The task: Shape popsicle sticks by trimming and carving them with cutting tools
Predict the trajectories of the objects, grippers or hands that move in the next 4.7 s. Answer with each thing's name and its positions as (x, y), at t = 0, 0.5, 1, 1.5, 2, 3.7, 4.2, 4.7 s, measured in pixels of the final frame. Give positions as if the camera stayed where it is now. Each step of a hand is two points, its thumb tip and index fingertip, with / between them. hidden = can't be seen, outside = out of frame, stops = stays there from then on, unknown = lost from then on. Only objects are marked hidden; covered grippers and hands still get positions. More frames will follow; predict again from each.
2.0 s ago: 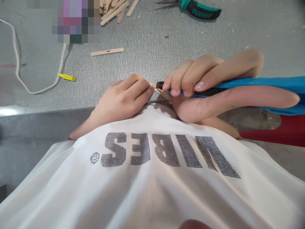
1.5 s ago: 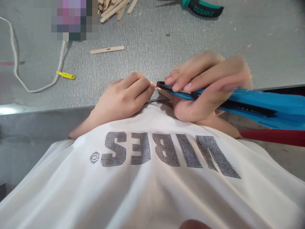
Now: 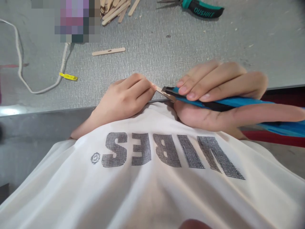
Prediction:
blue utility knife: (229, 107) (249, 102) (249, 99) (249, 98) (249, 98) (254, 2) outside outside
wooden popsicle stick: (163, 93) (161, 86) (161, 86) (162, 86) (161, 85) outside outside outside
left hand: (151, 97)/(154, 96) (110, 79)/(101, 51) (95, 74)/(81, 45) (92, 70)/(77, 43) (90, 68)/(76, 44) (188, 153)/(169, 153) (158, 24)/outside (160, 7)/outside
right hand: outside/(205, 103) (269, 88)/(198, 97) (251, 82)/(195, 96) (243, 83)/(193, 96) (243, 83)/(198, 97) (214, 18)/(206, 34) unknown

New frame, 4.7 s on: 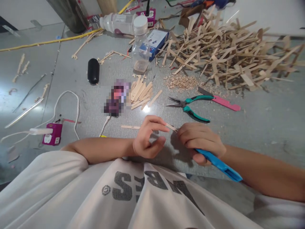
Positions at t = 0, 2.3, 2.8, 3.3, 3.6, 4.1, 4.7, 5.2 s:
blue utility knife: (212, 158) (219, 149) (219, 150) (219, 150) (219, 151) (218, 151) (211, 141) (211, 139)
left hand: (168, 141)/(171, 132) (113, 112)/(113, 82) (115, 112)/(114, 82) (115, 113)/(113, 82) (115, 113)/(114, 83) (114, 112)/(114, 82) (138, 117)/(143, 112) (166, 139)/(166, 126)
right hand: (195, 162)/(191, 153) (203, 153)/(191, 141) unknown

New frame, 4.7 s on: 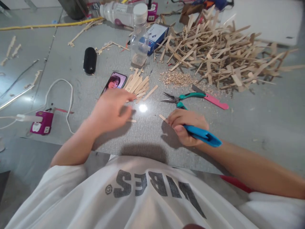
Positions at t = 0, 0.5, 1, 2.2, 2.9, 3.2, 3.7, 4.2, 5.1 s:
blue utility knife: (198, 133) (198, 131) (193, 127) (206, 124) (193, 124) (192, 124) (196, 121) (196, 123) (195, 124)
wooden popsicle stick: (165, 120) (164, 116) (161, 115) (163, 119) (163, 119) (162, 119) (163, 120) (161, 118) (158, 126)
left hand: (131, 108)/(137, 104) (157, 133)/(158, 120) (156, 130)/(155, 114) (154, 127)/(156, 114) (155, 128)/(156, 115) (156, 129)/(157, 115) (156, 129)/(156, 115) (151, 118)/(153, 116) (150, 118)/(150, 121)
right hand: (172, 128)/(174, 131) (173, 126)/(173, 124) (172, 120)/(172, 118) (187, 120)/(180, 116) (172, 119)/(170, 116) (171, 120)/(169, 116) (178, 124)/(174, 110) unknown

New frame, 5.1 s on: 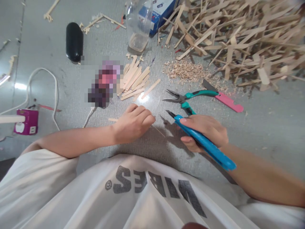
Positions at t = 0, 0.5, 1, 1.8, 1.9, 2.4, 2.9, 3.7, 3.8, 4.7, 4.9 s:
blue utility knife: (203, 140) (190, 135) (216, 137) (204, 119) (208, 117) (179, 119) (174, 129) (173, 133) (174, 133) (176, 129) (175, 129)
wooden popsicle stick: (156, 129) (161, 127) (159, 113) (158, 107) (158, 105) (160, 96) (164, 98) (167, 101) (167, 100) (169, 103) (170, 103)
left hand: (148, 120)/(148, 123) (148, 125)/(151, 129) (147, 115)/(149, 119) (155, 117)/(148, 120) (161, 117)/(149, 119) (166, 105)/(151, 108) (165, 108)/(154, 111) (164, 111)/(155, 115) (163, 112)/(156, 116) (163, 115)/(162, 118) (164, 115)/(160, 120)
right hand: (180, 137)/(176, 121) (171, 130)/(167, 119) (192, 127)/(194, 116) (198, 122)/(205, 109) (213, 124)/(206, 112) (169, 116)/(180, 100) (163, 116)/(164, 121) (161, 116)/(159, 120) (161, 117)/(159, 119) (167, 111)/(163, 117) (166, 113)/(163, 117)

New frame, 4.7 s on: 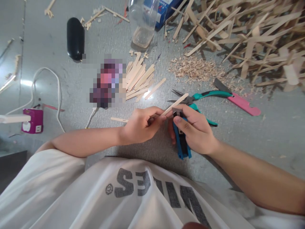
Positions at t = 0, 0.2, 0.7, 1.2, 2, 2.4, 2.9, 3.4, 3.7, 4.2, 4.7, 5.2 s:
left hand: (168, 118)/(166, 121) (168, 118)/(164, 122) (165, 116)/(163, 122) (166, 117)/(162, 123) (168, 118)/(163, 123) (167, 120)/(164, 123) (166, 116)/(170, 123) (166, 112)/(160, 115) (167, 114)/(158, 117) (168, 114)/(158, 117) (167, 117)/(165, 127) (166, 119)/(163, 127)
right hand: (172, 115)/(168, 120) (171, 117)/(167, 120) (172, 119)/(167, 121) (172, 121)/(166, 120) (174, 122)/(171, 118) (174, 120)/(173, 111) (175, 121)/(171, 116) (172, 122)/(168, 126) (165, 119)/(165, 124) (165, 116)/(166, 124) (169, 119)/(169, 128) (172, 120)/(173, 132)

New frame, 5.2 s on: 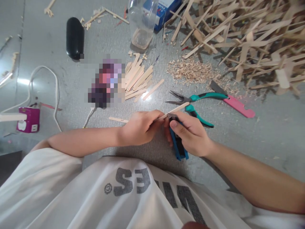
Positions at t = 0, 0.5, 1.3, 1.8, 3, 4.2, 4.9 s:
blue utility knife: (177, 138) (178, 137) (180, 142) (183, 148) (179, 147) (187, 132) (185, 132)
wooden popsicle stick: (174, 110) (173, 109) (172, 112) (168, 111) (171, 114) (170, 130) (169, 132)
left hand: (164, 120)/(160, 127) (163, 120)/(160, 128) (161, 121)/(152, 127) (160, 122)/(155, 128) (160, 125)/(151, 133) (99, 110)/(90, 66) (91, 104)/(85, 65)
right hand: (169, 121)/(170, 132) (175, 119)/(169, 131) (165, 122)/(167, 132) (161, 124)/(167, 132) (162, 126)/(166, 135) (181, 114)/(176, 120) (176, 114)/(174, 121)

